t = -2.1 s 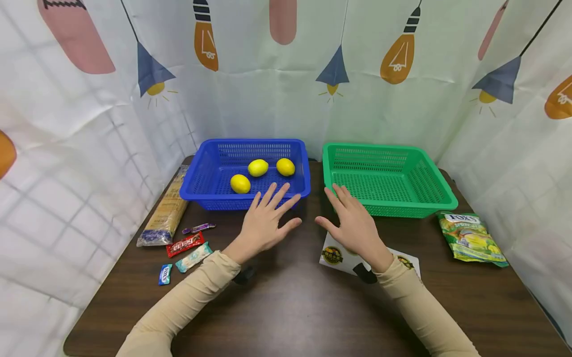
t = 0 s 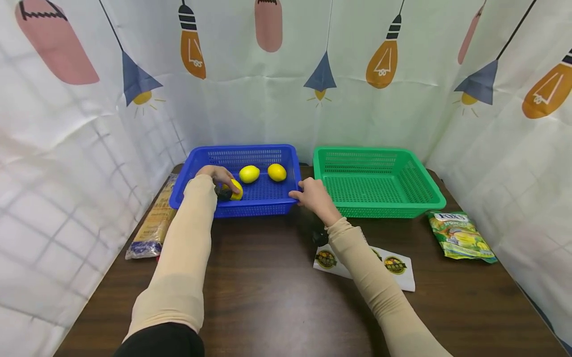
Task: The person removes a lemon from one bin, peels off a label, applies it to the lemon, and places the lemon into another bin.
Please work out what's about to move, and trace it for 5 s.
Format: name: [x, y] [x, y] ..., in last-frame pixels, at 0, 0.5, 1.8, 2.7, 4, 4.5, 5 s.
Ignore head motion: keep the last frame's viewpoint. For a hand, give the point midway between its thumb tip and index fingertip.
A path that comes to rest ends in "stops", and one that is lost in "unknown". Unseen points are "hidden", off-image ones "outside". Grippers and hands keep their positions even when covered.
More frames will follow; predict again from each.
yellow lemon: [233, 189] [250, 159] [302, 260] [303, 249] [304, 238] [306, 231] [306, 231]
round black and gold sticker: [326, 259] [326, 259] [324, 260] [321, 236] [306, 240] [306, 232] [308, 235]
left hand: [227, 186] [247, 158] [299, 261] [299, 251] [298, 238] [298, 228] [299, 225]
right hand: [286, 196] [288, 191] [317, 260] [312, 233] [295, 232] [296, 222] [298, 225]

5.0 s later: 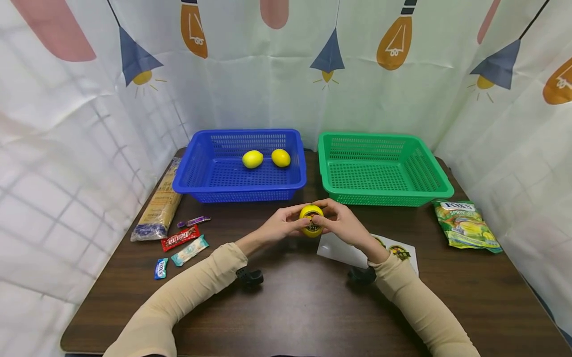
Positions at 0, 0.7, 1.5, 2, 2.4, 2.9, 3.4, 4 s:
yellow lemon: [311, 220] [309, 227] [307, 231] [307, 231] [306, 232] [306, 233] [308, 232] [314, 234]
round black and gold sticker: [313, 223] [312, 226] [307, 233] [307, 232] [306, 233] [307, 235] [309, 233] [317, 234]
left hand: [304, 213] [302, 218] [305, 227] [305, 229] [303, 231] [303, 234] [305, 238] [309, 241]
right hand: [302, 214] [304, 215] [294, 222] [296, 222] [296, 222] [296, 222] [296, 230] [302, 231]

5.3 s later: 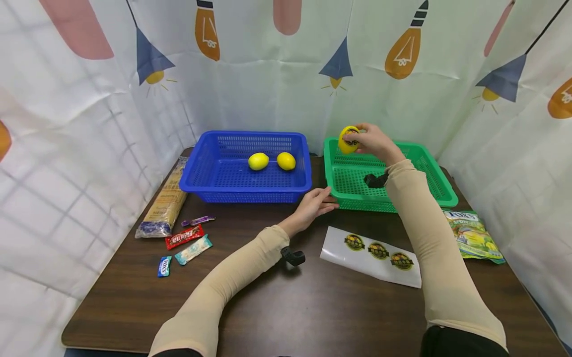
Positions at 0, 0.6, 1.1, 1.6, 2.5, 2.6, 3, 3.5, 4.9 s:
yellow lemon: [349, 140] [342, 160] [339, 167] stops
yellow lemon: [258, 161] [258, 161] [258, 161] [258, 161] [258, 161] [258, 161] [258, 161] [258, 161] [270, 133]
round black and gold sticker: [351, 138] [343, 155] [340, 161] stops
left hand: [324, 191] [327, 189] [327, 190] [328, 194] [300, 235] [300, 232] [285, 176] [257, 131] [260, 130]
right hand: [339, 132] [334, 158] [337, 159] [332, 152] [308, 197] [306, 193] [299, 179] [293, 182] [310, 185]

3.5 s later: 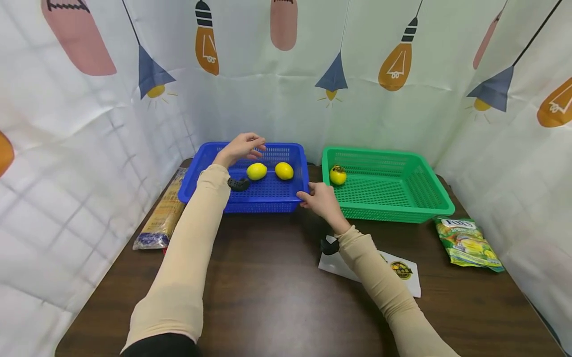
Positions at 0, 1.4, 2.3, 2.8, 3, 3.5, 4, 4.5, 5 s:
yellow lemon: [256, 172] [267, 143] [318, 240] [319, 240] [320, 239] [317, 233] stops
round black and gold sticker: hidden hidden [349, 247] [349, 247] [349, 248] [343, 227] [324, 233] [319, 232] [317, 232]
left hand: [255, 141] [258, 140] [311, 238] [312, 238] [313, 236] [310, 230] stops
right hand: [291, 191] [308, 193] [341, 251] [337, 247] [337, 245] [335, 228] [315, 225] [309, 227] [309, 225]

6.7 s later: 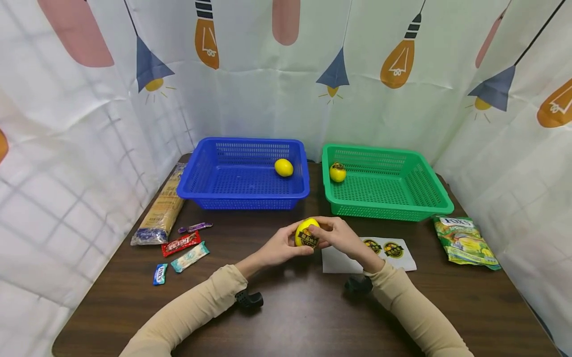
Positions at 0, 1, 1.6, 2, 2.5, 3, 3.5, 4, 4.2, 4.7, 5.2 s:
yellow lemon: [307, 234] [342, 177] [360, 157] [354, 172] [366, 172] stops
round black and gold sticker: [308, 237] [344, 179] [362, 153] [355, 168] [368, 164] stops
left hand: [307, 237] [312, 205] [325, 199] [326, 201] [325, 201] [313, 226] [303, 229] [290, 156] [284, 139] [278, 157] [277, 168]
right hand: [298, 227] [329, 175] [350, 155] [346, 170] [348, 156] [318, 197] [303, 203] [289, 188] stops

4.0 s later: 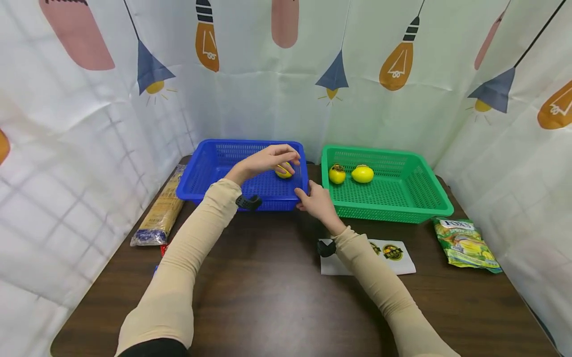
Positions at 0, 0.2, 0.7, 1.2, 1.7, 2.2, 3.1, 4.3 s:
yellow lemon: [283, 171] [283, 171] [283, 171] [284, 172] [301, 152] [319, 223] [323, 239] [321, 235]
round black and gold sticker: [374, 249] [374, 249] [374, 249] [374, 249] [374, 249] [370, 246] [370, 246] [326, 235]
left hand: [288, 157] [283, 141] [277, 159] [276, 170] [295, 150] [314, 223] [319, 238] [317, 229]
right hand: [288, 189] [288, 190] [288, 190] [291, 188] [336, 224] [360, 249] [362, 250] [316, 234]

